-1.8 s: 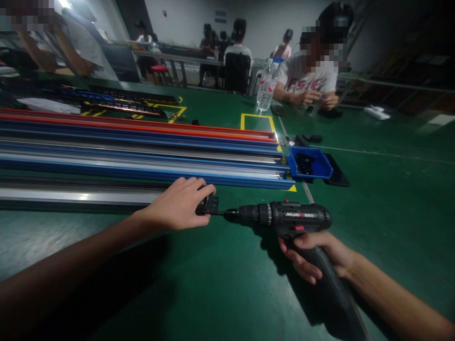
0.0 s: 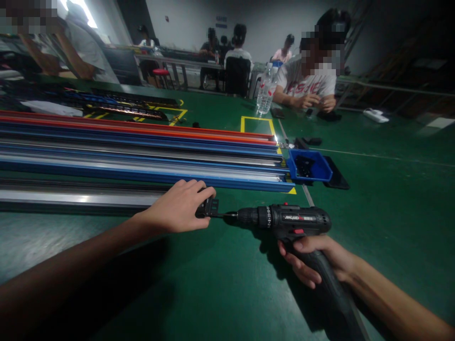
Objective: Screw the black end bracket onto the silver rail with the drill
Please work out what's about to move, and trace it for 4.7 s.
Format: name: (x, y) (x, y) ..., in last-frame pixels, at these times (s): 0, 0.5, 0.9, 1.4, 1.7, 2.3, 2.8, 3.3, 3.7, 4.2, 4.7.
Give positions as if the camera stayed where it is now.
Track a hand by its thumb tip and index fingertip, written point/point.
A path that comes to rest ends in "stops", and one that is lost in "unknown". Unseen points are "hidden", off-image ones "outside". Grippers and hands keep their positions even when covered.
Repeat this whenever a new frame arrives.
black cordless drill: (298, 230) (298, 229) (298, 230) (318, 219) (316, 216) (313, 220) (312, 219) (315, 218) (317, 216) (320, 219) (315, 220)
silver rail with black end bracket: (107, 200) (106, 199) (100, 198) (87, 198) (83, 199) (83, 199) (86, 199) (94, 200) (71, 201) stops
left hand: (208, 216)/(212, 201) (209, 217)/(213, 201) (208, 216)/(211, 201) (209, 216)/(217, 191) (209, 217)/(214, 192) (209, 217)/(214, 193) (210, 217)/(214, 194) (211, 220)/(216, 186) (239, 213)/(239, 202) (256, 233)/(261, 230) (249, 229)/(251, 226)
right hand: (297, 246)/(283, 253) (298, 247)/(282, 252) (299, 245)/(282, 252) (318, 226)/(301, 226) (314, 222)/(299, 218) (311, 229)/(294, 225) (312, 228)/(294, 224) (314, 229)/(296, 225) (318, 223)/(301, 218) (318, 227)/(302, 222) (314, 227)/(298, 223)

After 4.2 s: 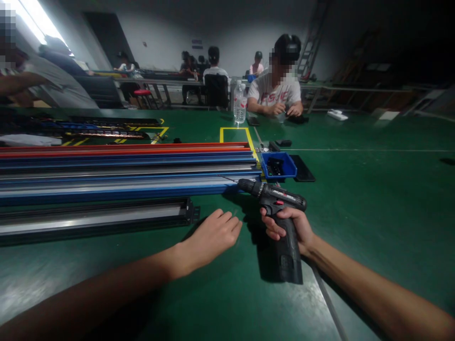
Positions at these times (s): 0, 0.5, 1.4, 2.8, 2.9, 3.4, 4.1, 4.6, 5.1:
black cordless drill: (279, 208) (275, 210) (272, 212) (272, 211) (272, 211) (272, 212) (270, 216) stops
silver rail with black end bracket: (97, 219) (97, 219) (97, 219) (97, 219) (97, 219) (97, 219) (39, 219) (40, 218) (47, 216)
left hand: (233, 230)/(239, 227) (224, 226)/(227, 224) (195, 211)/(195, 208) (183, 193)/(183, 191) (184, 194)/(184, 192) (183, 193)/(184, 192) (187, 196)/(189, 195) (189, 201)/(193, 200) (189, 202)/(193, 201)
right hand: (278, 215)/(265, 213) (276, 216)/(263, 214) (273, 220)/(259, 218) (274, 220)/(258, 220) (274, 221)/(258, 221) (273, 221)/(258, 221) (273, 228)/(256, 229) stops

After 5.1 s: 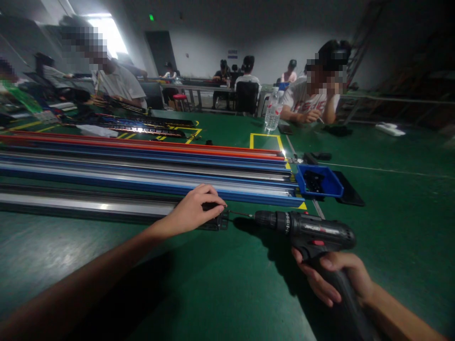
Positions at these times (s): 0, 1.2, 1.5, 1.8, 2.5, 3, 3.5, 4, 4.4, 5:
silver rail with black end bracket: (114, 207) (115, 208) (114, 209) (115, 208) (116, 209) (118, 209) (119, 209) (122, 213) (127, 216) (129, 217)
left hand: (223, 208)/(226, 208) (223, 209)/(226, 208) (223, 209)/(226, 209) (224, 210)/(227, 209) (224, 210)/(226, 210) (226, 211)/(230, 207) (224, 207)/(223, 206) (221, 212)/(223, 210) (221, 213)/(221, 216) (223, 203)/(219, 214)

